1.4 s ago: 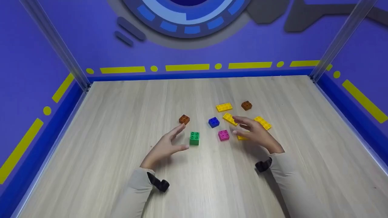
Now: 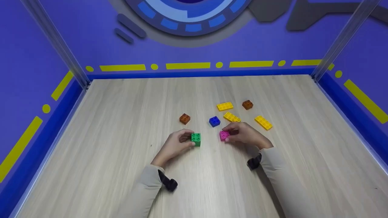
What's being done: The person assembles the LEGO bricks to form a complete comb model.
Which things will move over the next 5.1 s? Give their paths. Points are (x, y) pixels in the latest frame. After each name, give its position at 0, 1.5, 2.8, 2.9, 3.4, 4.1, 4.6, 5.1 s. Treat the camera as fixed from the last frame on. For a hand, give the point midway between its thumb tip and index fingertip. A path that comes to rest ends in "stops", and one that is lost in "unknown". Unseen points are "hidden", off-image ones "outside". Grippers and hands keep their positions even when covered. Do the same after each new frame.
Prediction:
green square brick: (196, 139) (194, 146) (196, 153) stops
pink square brick: (224, 135) (209, 137) (195, 144) stops
left hand: (197, 140) (195, 148) stops
right hand: (226, 138) (210, 139) (196, 147) stops

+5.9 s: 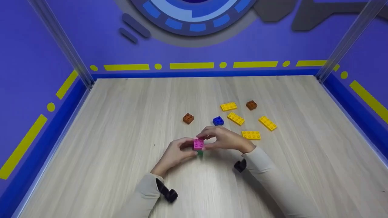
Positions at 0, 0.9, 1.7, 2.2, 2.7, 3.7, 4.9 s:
right hand: (201, 146) (216, 126) (219, 123) (219, 125) (220, 125) (234, 120) (231, 121)

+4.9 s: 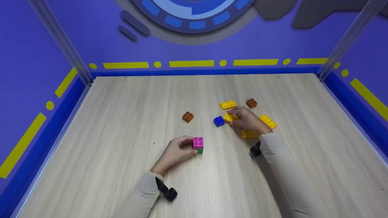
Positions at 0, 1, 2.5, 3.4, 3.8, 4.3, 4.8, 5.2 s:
yellow rectangular plate: (232, 117) (225, 121) (206, 137) (204, 138) (203, 140) stops
right hand: (230, 120) (222, 125) (205, 140) (203, 142) (202, 144) stops

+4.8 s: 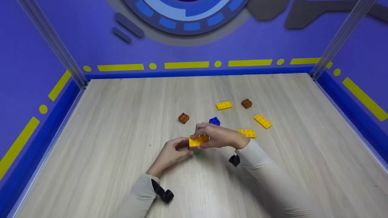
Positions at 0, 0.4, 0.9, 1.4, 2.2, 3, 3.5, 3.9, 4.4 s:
right hand: (197, 146) (197, 146) (197, 145) (201, 142) (214, 125) stops

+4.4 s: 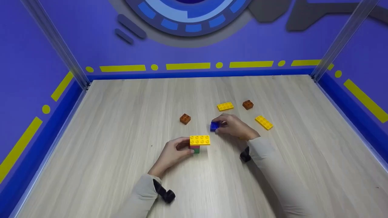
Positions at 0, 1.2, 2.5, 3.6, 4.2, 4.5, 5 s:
blue square brick: (215, 127) (205, 124) (196, 134) (195, 137) stops
right hand: (216, 128) (207, 126) (197, 136) (197, 140) stops

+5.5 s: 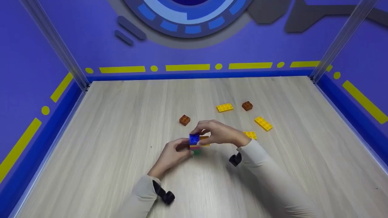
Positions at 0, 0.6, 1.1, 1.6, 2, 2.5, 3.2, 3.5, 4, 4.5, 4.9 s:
right hand: (197, 142) (196, 141) (201, 134) (215, 125) (229, 120) (242, 119) (255, 121) (258, 124) (260, 126) (259, 125) (257, 124)

